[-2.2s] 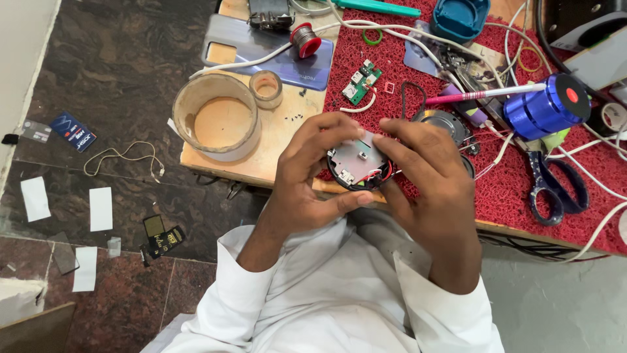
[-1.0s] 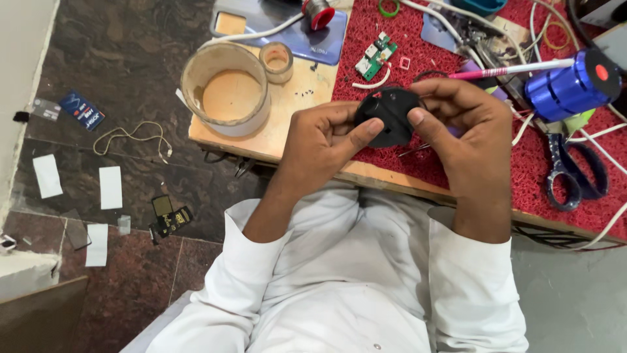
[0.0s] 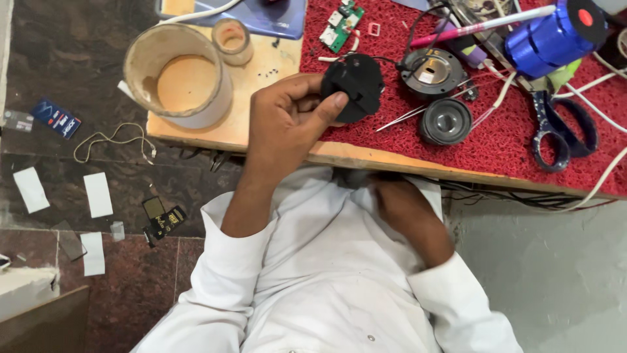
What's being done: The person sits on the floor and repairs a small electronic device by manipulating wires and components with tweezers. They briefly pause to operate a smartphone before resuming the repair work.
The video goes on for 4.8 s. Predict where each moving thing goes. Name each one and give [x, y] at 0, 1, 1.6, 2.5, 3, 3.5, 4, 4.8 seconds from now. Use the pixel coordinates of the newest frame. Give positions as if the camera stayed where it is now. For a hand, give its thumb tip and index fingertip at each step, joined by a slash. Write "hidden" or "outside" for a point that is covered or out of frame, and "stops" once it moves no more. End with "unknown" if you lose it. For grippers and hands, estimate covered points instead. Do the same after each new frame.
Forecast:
round black device base with grey circuit board and wires: [352, 87] [366, 90] [369, 87] [359, 81] [356, 79] [357, 86] [370, 87] [362, 85]
left hand: [339, 99]/[343, 85] [352, 104]/[356, 86] [335, 107]/[353, 79] [329, 111]/[348, 82] [327, 115]/[349, 87] [324, 114]/[346, 93] [328, 128]/[358, 92] [357, 127]/[345, 98]
right hand: [356, 198]/[358, 188] [330, 206]/[326, 187] [394, 99]/[382, 78] [403, 106]/[400, 91] [394, 109]/[377, 95] [404, 111]/[402, 102] [431, 122]/[422, 107] [388, 124]/[398, 111]

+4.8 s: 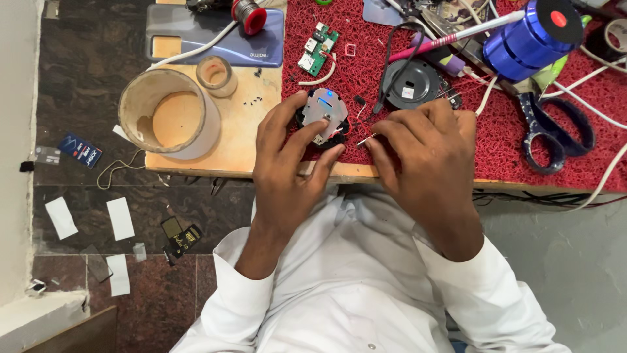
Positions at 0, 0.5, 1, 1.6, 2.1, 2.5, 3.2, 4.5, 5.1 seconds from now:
round black device base with grey circuit board and wires: [322, 115] [324, 116] [320, 114] [328, 115] [341, 107] [341, 107] [341, 102] [355, 95] [369, 92]
small round speaker driver with thin wires: [434, 127] [434, 127] [434, 127] [434, 127] [434, 127] [434, 127] [434, 127] [454, 127] [456, 125]
left hand: [339, 149]/[321, 122] [339, 148]/[321, 123] [337, 142]/[317, 123] [345, 137]/[319, 124] [372, 150]/[369, 121] [389, 148]/[391, 134] [384, 139]/[388, 130] [424, 98]/[420, 92] [434, 100]/[435, 75]
right hand: [370, 142]/[378, 130] [371, 135]/[375, 127] [399, 154]/[400, 147] [402, 167]/[402, 158] [404, 154]/[409, 145] [408, 145]/[417, 134] [496, 130]/[516, 109] [493, 68]/[496, 63] [464, 72]/[462, 75]

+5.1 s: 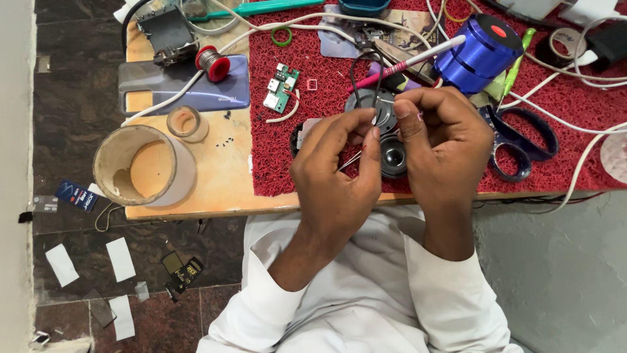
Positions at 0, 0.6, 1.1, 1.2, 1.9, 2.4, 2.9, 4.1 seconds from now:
round black device base with grey circuit board and wires: [306, 134] [308, 135] [326, 159] [326, 159] [324, 163] [324, 165] hidden hidden
small round speaker driver with thin wires: [393, 156] [393, 159] [394, 161] [392, 160] [392, 165] [412, 158] stops
left hand: [374, 132]/[369, 110] [376, 130]/[372, 120] [374, 157]/[365, 123] [343, 121]/[349, 98] [364, 147]/[375, 126] [358, 134]/[351, 144] [354, 146]/[368, 125] [347, 156]/[373, 132]
right hand: [399, 103]/[400, 105] [388, 119]/[391, 105] [385, 122]/[388, 123] [385, 124]/[387, 125] [381, 144]/[381, 134] [380, 133]/[385, 124] [375, 135]/[382, 123] [378, 141]/[383, 129]

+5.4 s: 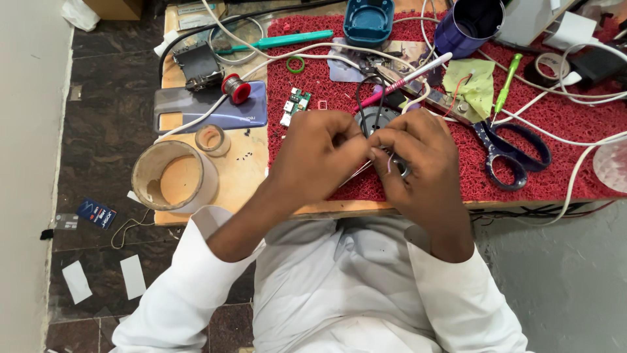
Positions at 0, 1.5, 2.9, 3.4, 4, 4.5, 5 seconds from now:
small round speaker driver with thin wires: [400, 165] [400, 167] [402, 166] [387, 169] hidden hidden hidden
left hand: [360, 144]/[355, 149] [357, 176]/[379, 154] [363, 166]/[362, 148] [372, 159]/[373, 149] [357, 150]/[351, 127] [354, 147]/[349, 125] [356, 146]/[354, 139]
right hand: [370, 151]/[376, 141] [383, 162]/[376, 144] [389, 126]/[397, 124] [388, 127]/[394, 122] [376, 132]/[383, 129] [376, 135]/[379, 129] [372, 141]/[371, 137]

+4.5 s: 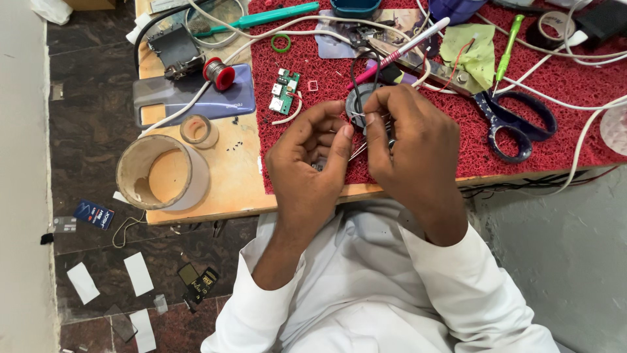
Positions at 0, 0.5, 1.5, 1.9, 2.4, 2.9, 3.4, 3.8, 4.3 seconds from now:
left hand: [348, 130]/[341, 106] [350, 128]/[348, 121] [345, 127]/[340, 110] [347, 127]/[343, 116] [337, 130]/[334, 129] [328, 126]/[328, 131] [328, 133]/[324, 119] [334, 134]/[326, 124] [338, 132]/[333, 128]
right hand: [372, 115]/[375, 109] [367, 122]/[366, 118] [363, 117]/[365, 118] [363, 121]/[365, 123] [343, 135]/[346, 125] [338, 130]/[339, 122] [343, 129]/[346, 119] [344, 128]/[345, 117] [348, 129]/[351, 116]

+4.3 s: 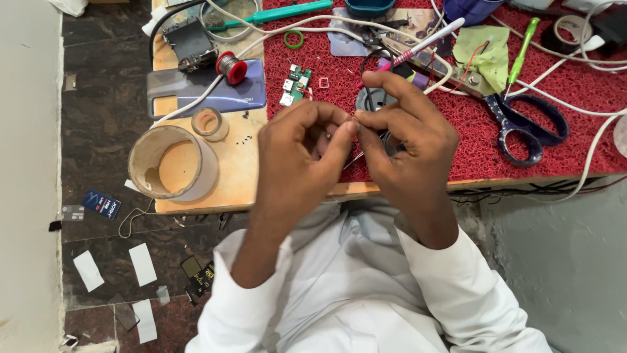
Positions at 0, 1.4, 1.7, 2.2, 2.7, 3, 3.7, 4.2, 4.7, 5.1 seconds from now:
round black device base with grey circuit board and wires: hidden [327, 148] [338, 154] [340, 149] [341, 153] [336, 150] [327, 144] [330, 141] [331, 134] [334, 136]
left hand: [349, 127]/[343, 123] [341, 140]/[334, 129] [336, 132]/[326, 135] [337, 137]/[341, 116] [335, 140]/[336, 127] [343, 127]/[335, 134] [336, 168]/[291, 125] [355, 164]/[309, 129] [339, 156]/[336, 135] [335, 157]/[339, 133]
right hand: [359, 124]/[363, 111] [350, 136]/[356, 125] [348, 138]/[351, 129] [353, 135]/[355, 120] [352, 136]/[354, 120] [354, 134]/[354, 119] [358, 133]/[362, 120] [352, 139]/[356, 129] [352, 141]/[354, 128] [357, 145]/[353, 130]

